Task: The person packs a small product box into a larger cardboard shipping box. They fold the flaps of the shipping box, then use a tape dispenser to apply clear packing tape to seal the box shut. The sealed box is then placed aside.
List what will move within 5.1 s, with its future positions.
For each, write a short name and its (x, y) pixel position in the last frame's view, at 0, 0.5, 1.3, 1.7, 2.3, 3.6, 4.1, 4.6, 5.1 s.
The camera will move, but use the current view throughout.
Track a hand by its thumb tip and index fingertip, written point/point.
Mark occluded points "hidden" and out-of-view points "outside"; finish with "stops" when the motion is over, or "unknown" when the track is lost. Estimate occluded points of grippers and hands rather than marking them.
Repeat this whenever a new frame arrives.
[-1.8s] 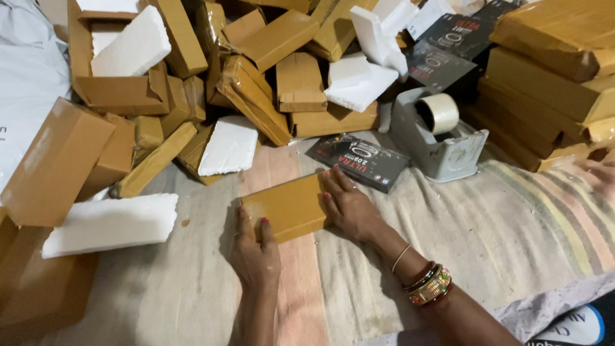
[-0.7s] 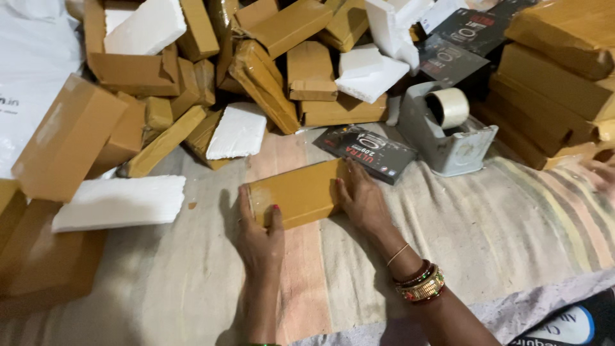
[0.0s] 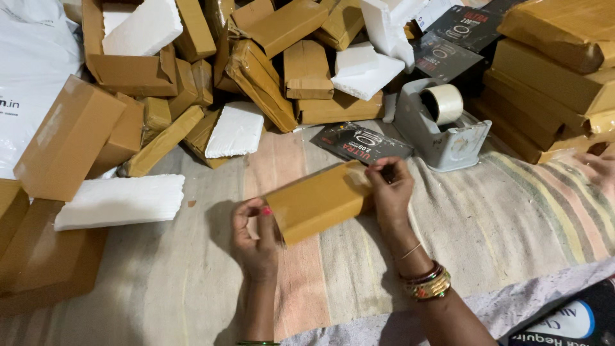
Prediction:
plain brown cardboard shipping box: (317, 202) (313, 207) (460, 17) hidden hidden hidden hidden hidden hidden
black ULTRA smartwatch box with white back: (361, 144) (361, 144) (361, 144) (361, 144) (361, 144) (354, 179) (334, 195) (343, 194) (339, 193)
brown cardboard shipping box with check mark: (307, 69) (307, 69) (307, 69) (307, 69) (307, 69) (307, 69) (307, 69) (309, 68) (282, 103)
left hand: (269, 210)/(266, 203) (283, 212)/(277, 198) (266, 205)/(250, 195) (271, 207)/(256, 197) (275, 210)/(262, 198) (278, 210)/(266, 196) (291, 171)/(278, 154) (338, 99)/(297, 68) (312, 147)/(267, 114)
right hand: (372, 170)/(376, 164) (352, 188)/(352, 169) (509, 24)/outside unknown

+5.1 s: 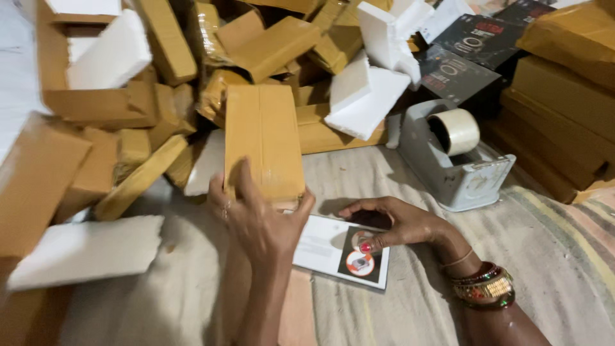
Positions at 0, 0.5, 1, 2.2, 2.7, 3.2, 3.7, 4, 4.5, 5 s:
black ULTRA smartwatch box with white back: (334, 250) (355, 203) (367, 190) (396, 231) (409, 250) (408, 247) (370, 236) (354, 229) (370, 230) hidden
brown cardboard shipping box with check mark: (263, 146) (267, 247) (278, 253) (271, 238) (275, 248) (270, 246) (261, 232) (261, 212) (293, 220) (305, 250)
left hand: (302, 193)/(244, 162) (324, 299)/(267, 279) (324, 319)/(310, 296) (345, 264)/(316, 208) (338, 291)/(314, 211) (316, 267)/(308, 246) (254, 225)/(199, 217) (228, 204)/(185, 202) (241, 223)/(226, 223) (261, 261)/(243, 254)
right hand: (362, 255)/(340, 217) (360, 251)/(380, 188) (400, 217)/(399, 201) (462, 232)/(453, 205) (469, 252)/(457, 225) (464, 240)/(450, 238) (427, 228)/(440, 212) (410, 222)/(425, 207) (397, 234)/(403, 216) (386, 231)/(383, 219)

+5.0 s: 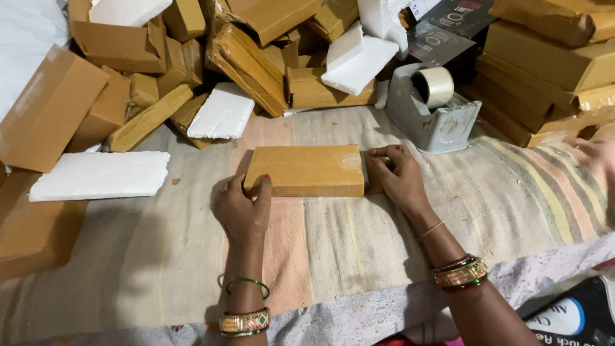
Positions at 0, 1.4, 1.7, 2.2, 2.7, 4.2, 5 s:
brown cardboard shipping box with check mark: (305, 171) (310, 170) (303, 172) (303, 175) (301, 174) (327, 166) (321, 172)
left hand: (266, 180)/(250, 178) (306, 188)/(278, 162) (359, 173)/(344, 141) (358, 169)/(339, 143) (358, 168)/(338, 141) (280, 177)/(263, 167) (275, 173)/(261, 162)
right hand: (373, 160)/(371, 153) (387, 151)/(386, 139) (369, 161)/(374, 150) (367, 172)/(368, 171) (364, 176)/(371, 139) (381, 154)/(391, 136) (357, 169)/(346, 152)

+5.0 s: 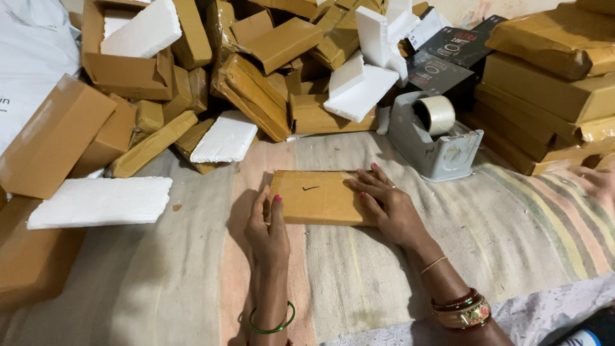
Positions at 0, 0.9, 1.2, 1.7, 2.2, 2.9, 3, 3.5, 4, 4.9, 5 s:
strip of clear packing tape: hidden hidden hidden hidden hidden (455, 130) (461, 132) (465, 132) (464, 134) (460, 144) (467, 146)
left hand: (278, 199)/(265, 188) (288, 207)/(264, 194) (274, 204)/(246, 184) (262, 208)/(253, 189) (327, 213)/(305, 201) (351, 226)/(333, 209) (351, 226)/(333, 209) (351, 225)/(333, 209) (351, 226)/(333, 207) (329, 234)/(337, 198) (315, 235)/(334, 195)
right hand: (360, 196)/(349, 179) (356, 197)/(379, 161) (383, 193)/(400, 138) (362, 202)/(359, 179) (435, 177)/(442, 159) (470, 126)/(466, 127) (478, 127)/(474, 128) (482, 135)/(482, 133) (483, 134)/(485, 138) (476, 146)/(485, 150) (478, 145)/(489, 148)

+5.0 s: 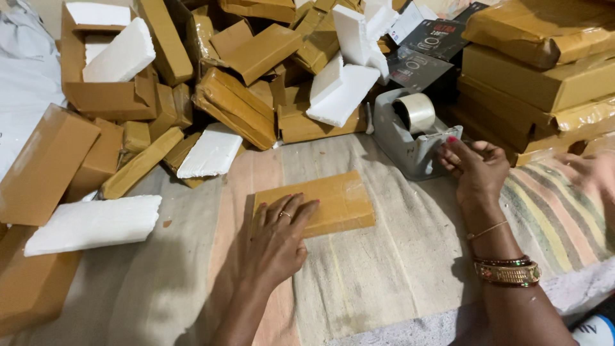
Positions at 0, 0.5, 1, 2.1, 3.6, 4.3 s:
brown cardboard shipping box with check mark: (313, 206) (315, 190) (307, 197) (306, 189) (301, 203) (302, 205)
strip of clear packing tape: (445, 143) (451, 159) (443, 162) (453, 166) (321, 171) (334, 167)
left hand: (295, 242)/(312, 202) (293, 203)/(304, 171) (299, 202)/(294, 164) (321, 189)/(316, 155) (328, 220)/(312, 193) (302, 223)/(256, 214)
right hand: (456, 141)/(467, 144) (452, 146)/(456, 146) (447, 150)/(455, 152) (456, 157)/(461, 160) (325, 166)/(325, 167) (337, 153)/(332, 155)

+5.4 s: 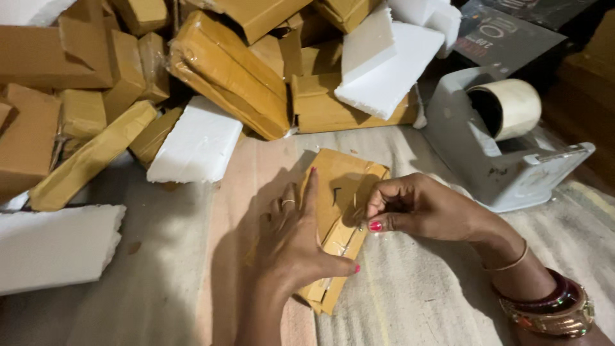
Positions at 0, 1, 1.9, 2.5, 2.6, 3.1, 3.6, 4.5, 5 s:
brown cardboard shipping box with check mark: (322, 229) (317, 230) (317, 232) (322, 232) (322, 234) (317, 235) (320, 253) outside outside
strip of clear packing tape: (357, 224) (337, 232) (335, 237) (342, 231) (342, 233) (345, 249) (349, 271) hidden hidden
left hand: (347, 278)/(305, 172) (349, 277)/(304, 175) (352, 279)/(302, 179) (347, 284)/(300, 183) (349, 285)/(298, 184) (351, 293)/(242, 263) (314, 303)/(237, 280) (318, 306)/(270, 270) (321, 305)/(277, 269)
right hand: (378, 229)/(373, 224) (342, 235)/(362, 135) (346, 236)/(351, 137) (359, 191)/(378, 128) (363, 190)/(376, 137) (369, 188)/(374, 162) (392, 217)/(389, 198) outside outside

